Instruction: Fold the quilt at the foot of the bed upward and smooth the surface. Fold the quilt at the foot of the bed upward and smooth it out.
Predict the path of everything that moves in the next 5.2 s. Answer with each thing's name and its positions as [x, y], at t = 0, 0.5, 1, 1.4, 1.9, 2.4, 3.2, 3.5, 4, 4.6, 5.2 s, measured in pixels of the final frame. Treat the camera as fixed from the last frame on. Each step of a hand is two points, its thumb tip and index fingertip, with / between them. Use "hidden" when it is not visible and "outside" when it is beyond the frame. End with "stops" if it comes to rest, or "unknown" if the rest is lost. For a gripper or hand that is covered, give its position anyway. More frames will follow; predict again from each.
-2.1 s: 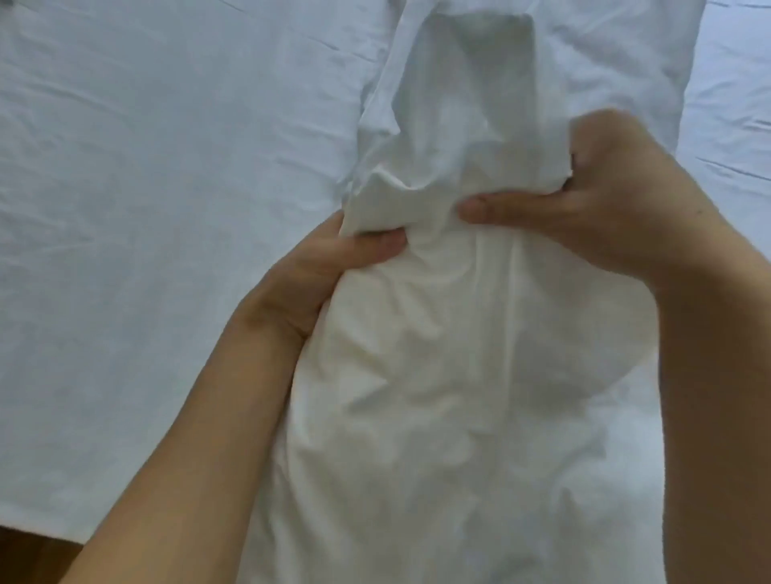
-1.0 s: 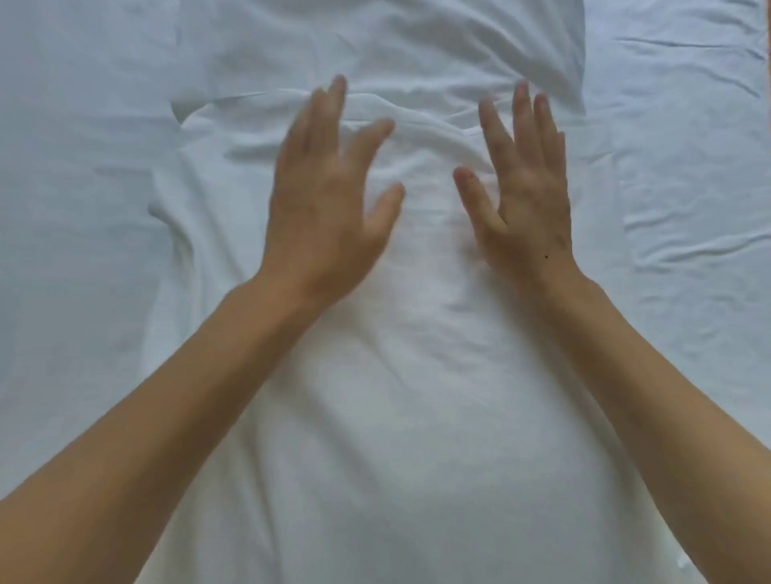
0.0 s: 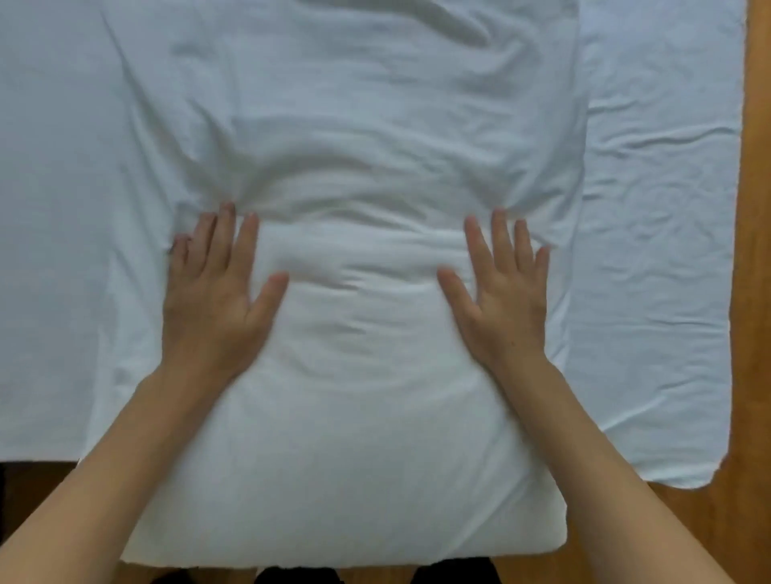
left hand: [280, 270]/[249, 216] [258, 408]/[214, 358] outside outside outside outside outside outside outside outside outside
right hand: [443, 270]/[466, 220] [472, 352]/[495, 299] outside outside outside outside outside outside outside outside outside

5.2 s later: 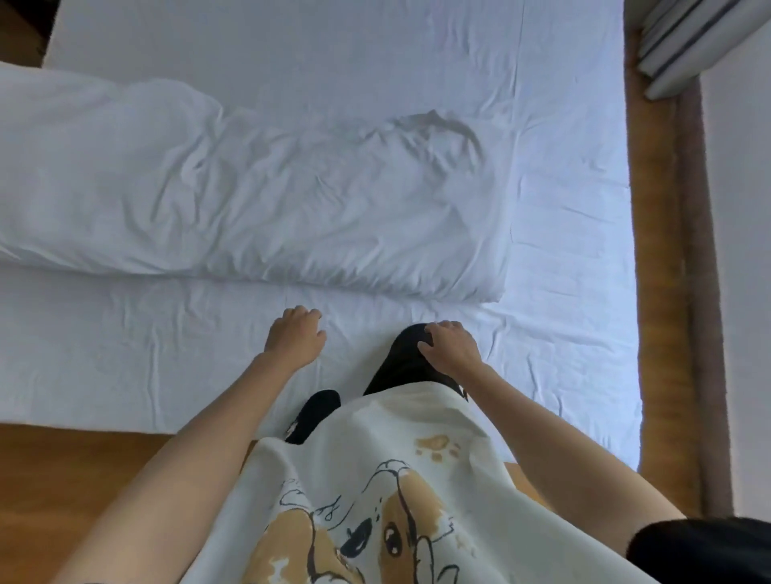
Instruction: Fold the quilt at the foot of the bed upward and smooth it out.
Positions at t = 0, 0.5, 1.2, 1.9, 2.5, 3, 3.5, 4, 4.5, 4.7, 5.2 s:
white quilt: [229, 193] [229, 193] [316, 194] [143, 167] [163, 160] outside [10, 149] [30, 137] outside outside outside
left hand: [320, 326]/[315, 311] [405, 223]/[402, 201] [402, 225]/[402, 203] [150, 240]/[159, 207] [118, 200]/[124, 172] outside outside outside outside outside outside
right hand: [423, 340]/[430, 334] [474, 193]/[507, 198] [460, 203]/[466, 198] [295, 181]/[335, 173] [280, 158]/[310, 149] [104, 171]/[133, 156] [51, 170]/[81, 147] [61, 156]/[84, 140] outside outside outside

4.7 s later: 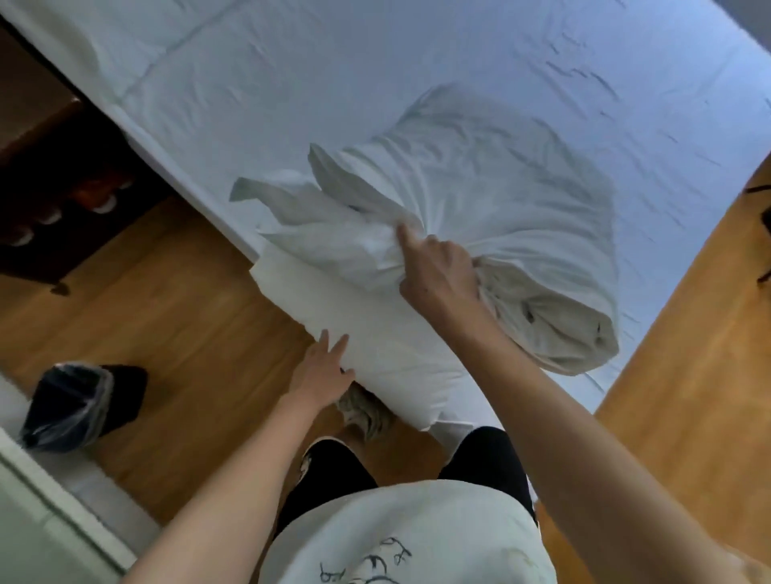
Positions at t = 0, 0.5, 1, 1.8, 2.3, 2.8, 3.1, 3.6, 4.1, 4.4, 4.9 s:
white quilt: [458, 247] [429, 290] [419, 262] [430, 252] [430, 252] [436, 242] [440, 241] [438, 241] [443, 238] [441, 227] [414, 228]
left hand: [355, 362]/[344, 329] [282, 373]/[283, 335] [277, 309]/[295, 286] [429, 218]/[423, 185] [364, 254]/[345, 230] [339, 223]/[323, 215] [344, 230]/[322, 226] [338, 238]/[322, 253] [323, 241]/[315, 262] [303, 232]/[303, 258] [246, 263]/[259, 285]
right hand: [426, 266]/[407, 230] [371, 355]/[357, 315] [315, 355]/[333, 326] [489, 237]/[520, 234] [460, 304]/[497, 318] [482, 286]/[519, 320] [485, 290]/[523, 318] [482, 299]/[519, 324] [485, 299]/[519, 321] [372, 257]/[397, 240] [264, 289]/[294, 246]

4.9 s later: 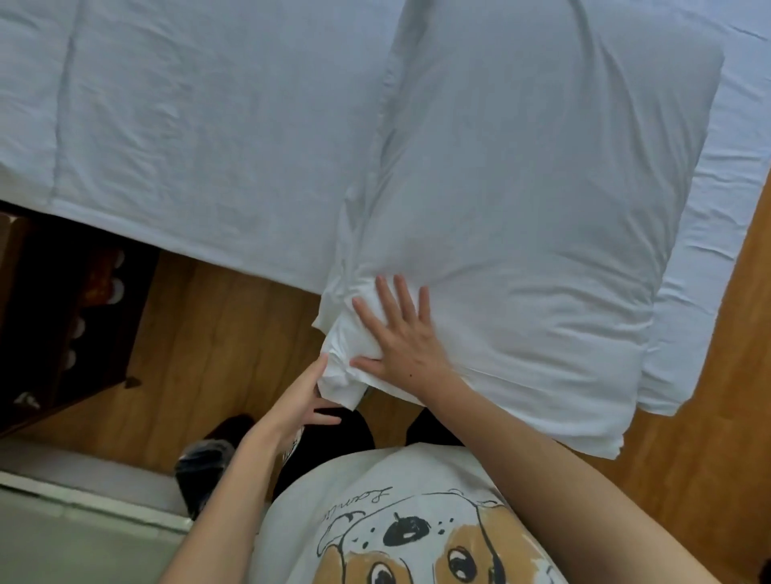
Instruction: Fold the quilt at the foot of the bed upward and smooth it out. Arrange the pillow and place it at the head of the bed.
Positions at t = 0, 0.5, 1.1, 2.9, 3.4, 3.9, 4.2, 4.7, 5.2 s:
white quilt: [512, 217] [524, 206] [524, 215] [489, 228] [372, 131] outside outside outside outside
white pillow: [28, 96] [28, 96] [28, 96] [28, 96] [28, 96] [28, 96] [28, 96] [28, 96] outside
left hand: [331, 350]/[348, 353] [377, 255]/[355, 224] [459, 188]/[392, 151] [422, 192]/[409, 189] unknown
right hand: [356, 356]/[362, 294] [400, 289]/[404, 255] [605, 230]/[644, 228] [580, 240]/[580, 235] unknown

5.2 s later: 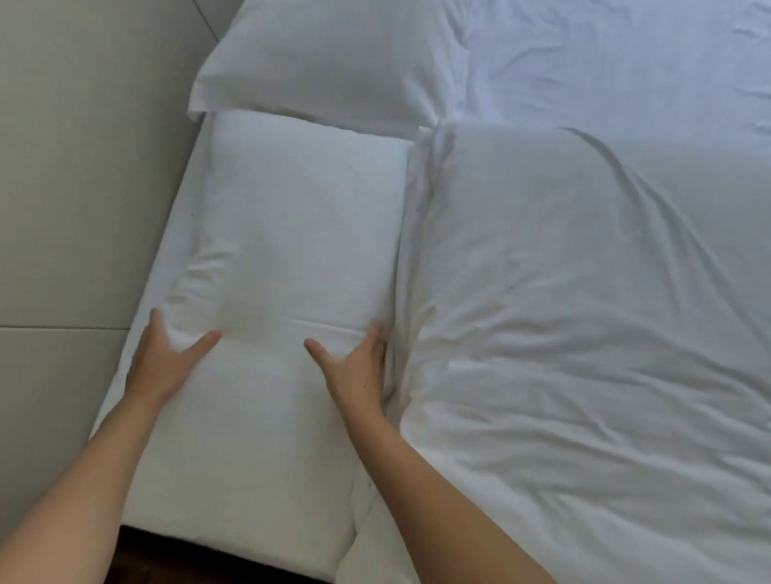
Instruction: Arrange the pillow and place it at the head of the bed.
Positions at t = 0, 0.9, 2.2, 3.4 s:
white quilt: [590, 349] [590, 349] [590, 349] [540, 361]
white pillow: [271, 331] [161, 365] outside outside
left hand: [226, 331]/[159, 314] outside outside [496, 367]/[411, 344]
right hand: [304, 341]/[377, 320] [103, 570]/[212, 401] outside [666, 379]/[695, 368]

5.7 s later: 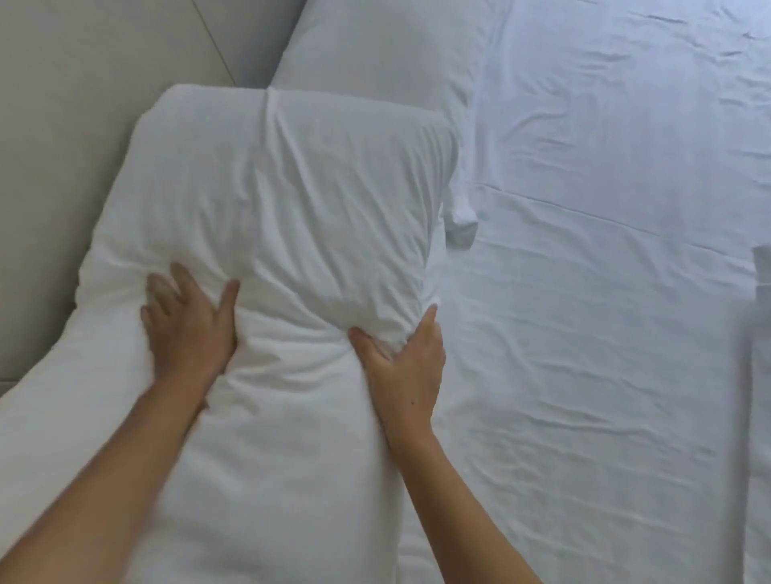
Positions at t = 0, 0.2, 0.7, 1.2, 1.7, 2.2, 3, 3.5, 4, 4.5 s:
white quilt: [253, 331] [255, 301] [309, 311] stops
white pillow: [392, 54] [392, 54] [392, 54] [392, 54] [392, 54] [394, 40] [397, 34] outside [44, 278] outside
left hand: [241, 277]/[192, 271] [252, 276]/[200, 262] [268, 279]/[220, 265] [270, 275]/[221, 265] [307, 110]/[269, 89] [340, 89]/[272, 77] [329, 83]/[309, 90] outside outside outside
right hand: [351, 328]/[426, 304] [293, 254]/[335, 205] [312, 259]/[341, 222] [314, 264]/[338, 227] [359, 110]/[392, 70] [393, 98]/[460, 107] [413, 103]/[426, 108] outside outside outside

